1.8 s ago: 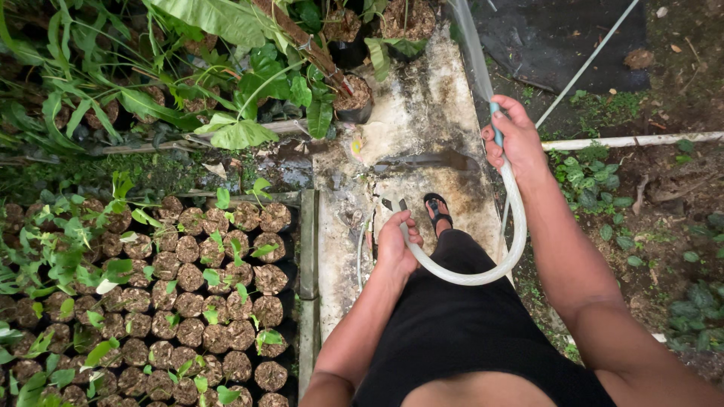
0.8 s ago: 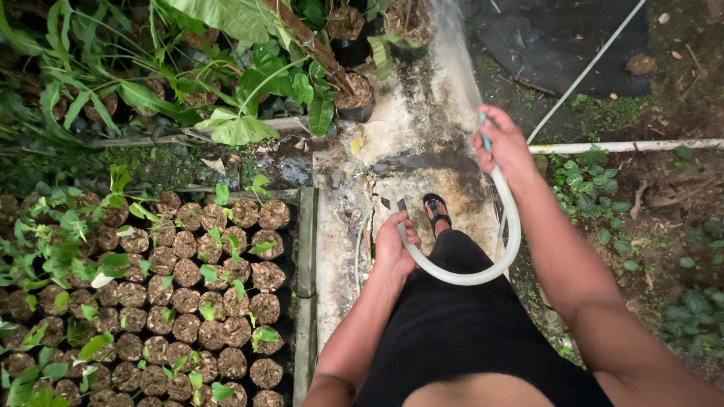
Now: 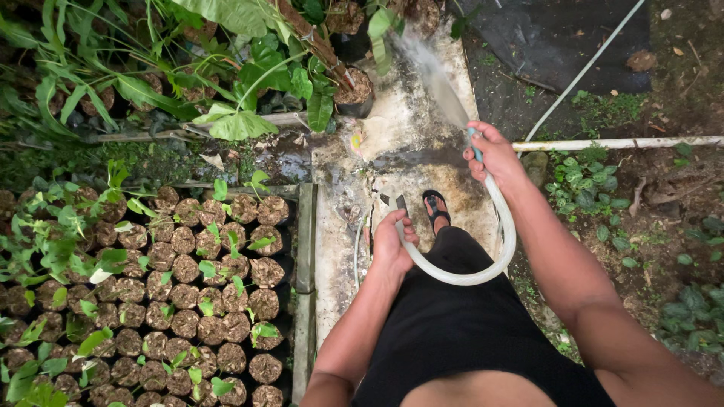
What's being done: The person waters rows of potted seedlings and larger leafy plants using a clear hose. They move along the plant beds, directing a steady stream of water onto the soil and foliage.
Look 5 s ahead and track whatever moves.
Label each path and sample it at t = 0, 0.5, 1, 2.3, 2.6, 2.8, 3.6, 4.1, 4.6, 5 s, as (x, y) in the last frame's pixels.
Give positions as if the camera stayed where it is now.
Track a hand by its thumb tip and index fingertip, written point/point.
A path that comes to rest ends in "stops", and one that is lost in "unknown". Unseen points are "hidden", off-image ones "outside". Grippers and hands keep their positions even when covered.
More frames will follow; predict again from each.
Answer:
clear garden hose: (472, 279) (475, 280) (478, 278) (467, 273) (466, 271) (466, 270) stops
left hand: (402, 211)/(403, 216) (402, 212)/(404, 216) (403, 212)/(404, 217) (372, 219)/(374, 220) stops
right hand: (474, 136)/(468, 125) (493, 114)/(489, 101) (490, 116)/(486, 103) (398, 98)/(388, 82) (404, 93)/(394, 77) (404, 94)/(393, 78) (400, 91)/(389, 75) (399, 89)/(388, 73) (419, 83)/(411, 64) (421, 82)/(413, 63)

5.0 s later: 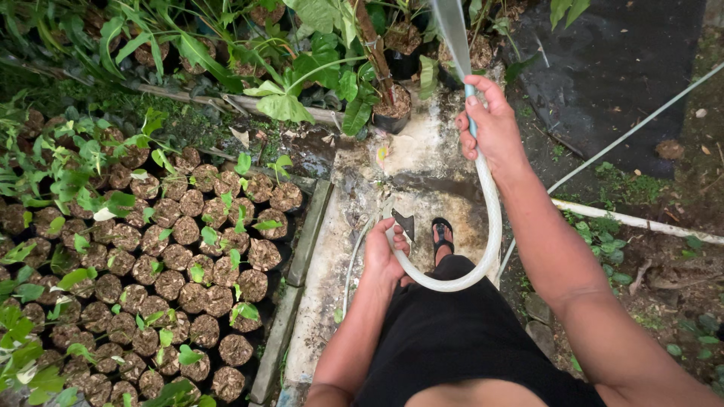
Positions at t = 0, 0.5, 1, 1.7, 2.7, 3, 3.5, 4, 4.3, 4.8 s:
clear garden hose: (471, 279) (472, 276) (469, 281) (459, 276) (430, 281) (422, 284) (403, 286) (419, 281) (453, 250) (469, 223)
left hand: (391, 219)/(392, 224) (391, 215)/(393, 221) (388, 222)/(390, 227) (376, 222)/(380, 226) (358, 221)/(363, 226) (352, 220)/(356, 224) (336, 215)/(343, 217) (354, 209)/(360, 214) (386, 197)/(371, 190) (415, 175)/(408, 166)
right hand: (469, 98)/(466, 81) (476, 94)/(472, 74) (444, 94)/(438, 76) (430, 86)/(424, 66) (387, 116)/(374, 98) (369, 126)/(353, 113) (391, 131)/(381, 112) (445, 134)/(440, 115) (501, 110)/(497, 94) (523, 112)/(520, 101)

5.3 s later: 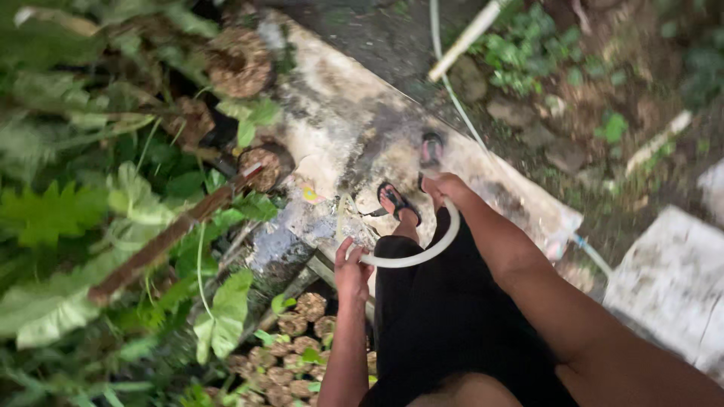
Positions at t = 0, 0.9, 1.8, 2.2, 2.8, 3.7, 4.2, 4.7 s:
clear garden hose: (421, 258) (503, 293) (530, 312) (510, 305) (525, 280) (562, 330) (559, 332) (586, 274)
left hand: (359, 250)/(351, 239) (447, 237)/(439, 220) (539, 265)/(540, 262) (533, 239)/(545, 231) (486, 246)/(484, 243) (610, 325)/(618, 319) (577, 296)/(566, 289) (574, 282)/(558, 274)
right hand: (425, 177)/(422, 179) (617, 224)/(627, 214) (600, 338)/(607, 343) (575, 332)/(577, 344) (600, 292)/(612, 304) (637, 354)/(634, 349) outside (649, 261)/(631, 267)

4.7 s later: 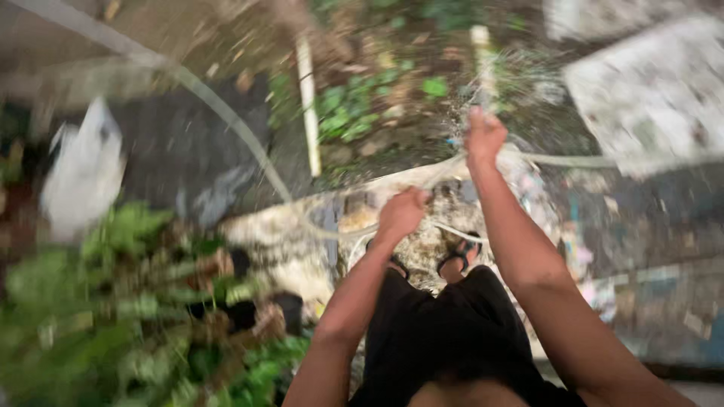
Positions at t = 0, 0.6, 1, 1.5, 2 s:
clear garden hose: (441, 173) (360, 249) (331, 274) (313, 281) (270, 235)
left hand: (423, 193)/(418, 198) (301, 183)/(301, 178) (282, 231)/(277, 221) (243, 245)/(246, 240) (258, 281)/(250, 276)
right hand: (472, 111)/(472, 127) (323, 210)/(317, 199) (232, 224)/(239, 218) (178, 254)/(177, 235) (266, 121)/(265, 132)

